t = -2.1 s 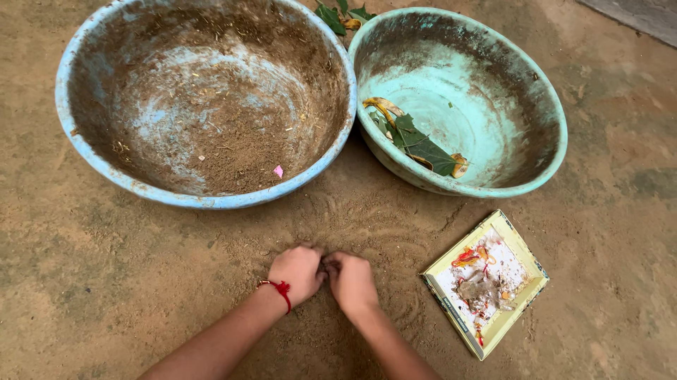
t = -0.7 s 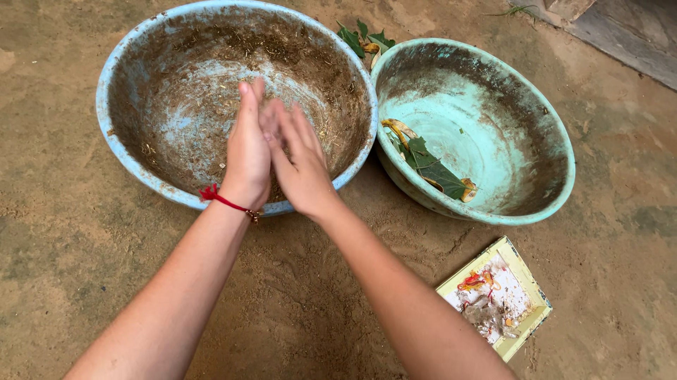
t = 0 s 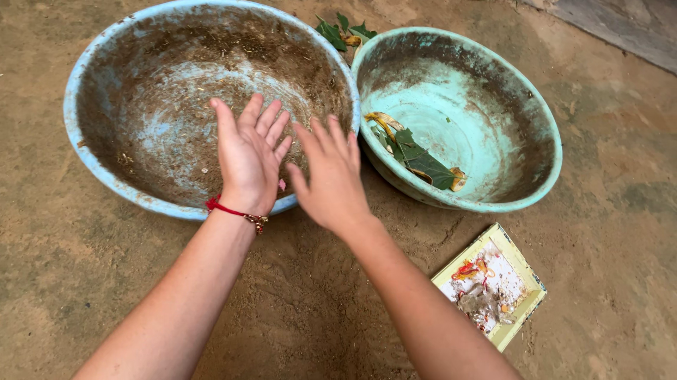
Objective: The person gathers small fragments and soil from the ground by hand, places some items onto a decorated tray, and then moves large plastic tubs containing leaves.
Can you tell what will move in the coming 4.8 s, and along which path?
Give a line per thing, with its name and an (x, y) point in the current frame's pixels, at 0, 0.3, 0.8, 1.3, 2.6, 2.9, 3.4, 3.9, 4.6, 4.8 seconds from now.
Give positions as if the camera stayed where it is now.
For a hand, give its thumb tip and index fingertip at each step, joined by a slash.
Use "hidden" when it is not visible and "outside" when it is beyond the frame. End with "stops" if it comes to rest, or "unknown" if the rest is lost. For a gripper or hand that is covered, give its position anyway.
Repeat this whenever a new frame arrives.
mint green plastic tub: (456, 119) (456, 119) (456, 119) (456, 119) (567, 133) (629, 178) outside outside outside outside
left hand: (210, 101)/(260, 96) (263, 102)/(303, 102) (387, 130)/(385, 131) (461, 173)/(420, 149) (507, 182)/(479, 156) (561, 210)/(529, 177) (641, 262)/(597, 218) outside/(654, 258) (667, 308)/(637, 270) (664, 307)/(633, 268)
right hand: (292, 166)/(295, 126) (327, 162)/(335, 139) (396, 184)/(407, 156) (460, 184)/(483, 165) (585, 216)/(581, 206) (634, 259)/(627, 248) outside outside outside outside

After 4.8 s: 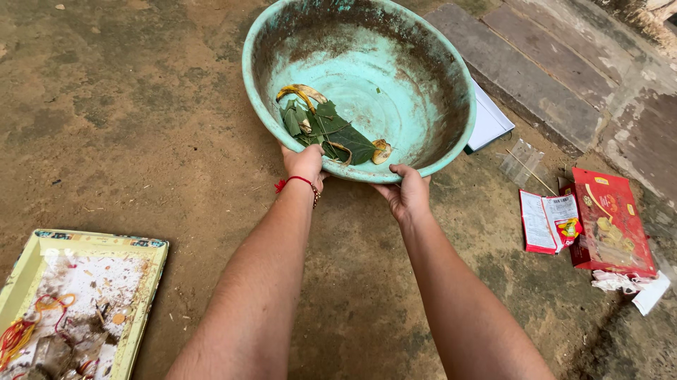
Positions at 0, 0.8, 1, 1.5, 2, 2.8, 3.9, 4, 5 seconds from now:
mint green plastic tub: (359, 88) (361, 78) (360, 76) (357, 70) (364, 60) (367, 35) (349, 65) stops
left hand: (320, 151)/(285, 133) (321, 141)/(292, 124) (320, 135)/(293, 121) (336, 157)/(326, 119) (343, 184)/(358, 152) (367, 159)/(382, 120) (277, 150)/(267, 93) (260, 153)/(249, 93) outside
right hand: (394, 167)/(411, 158) (397, 158)/(416, 152) (396, 153)/(412, 149) (384, 152)/(428, 127) (363, 181)/(376, 148) (378, 151)/(397, 114) (285, 150)/(286, 80) (268, 156)/(269, 83) outside

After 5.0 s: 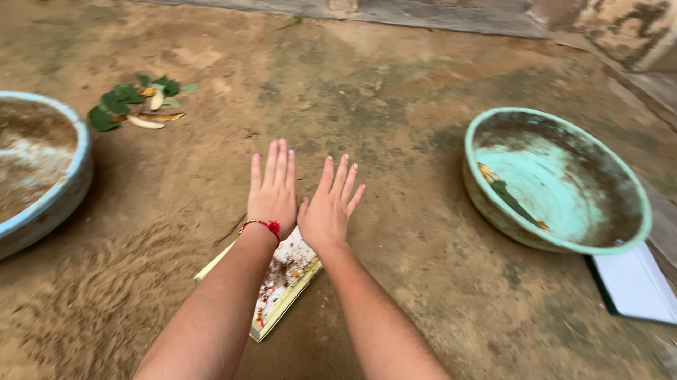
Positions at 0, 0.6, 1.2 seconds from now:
left hand: (305, 197)/(288, 149) (282, 209)/(279, 174) (288, 223)/(268, 192)
right hand: (305, 200)/(333, 157) (299, 236)/(301, 187) (294, 226)/(300, 187)

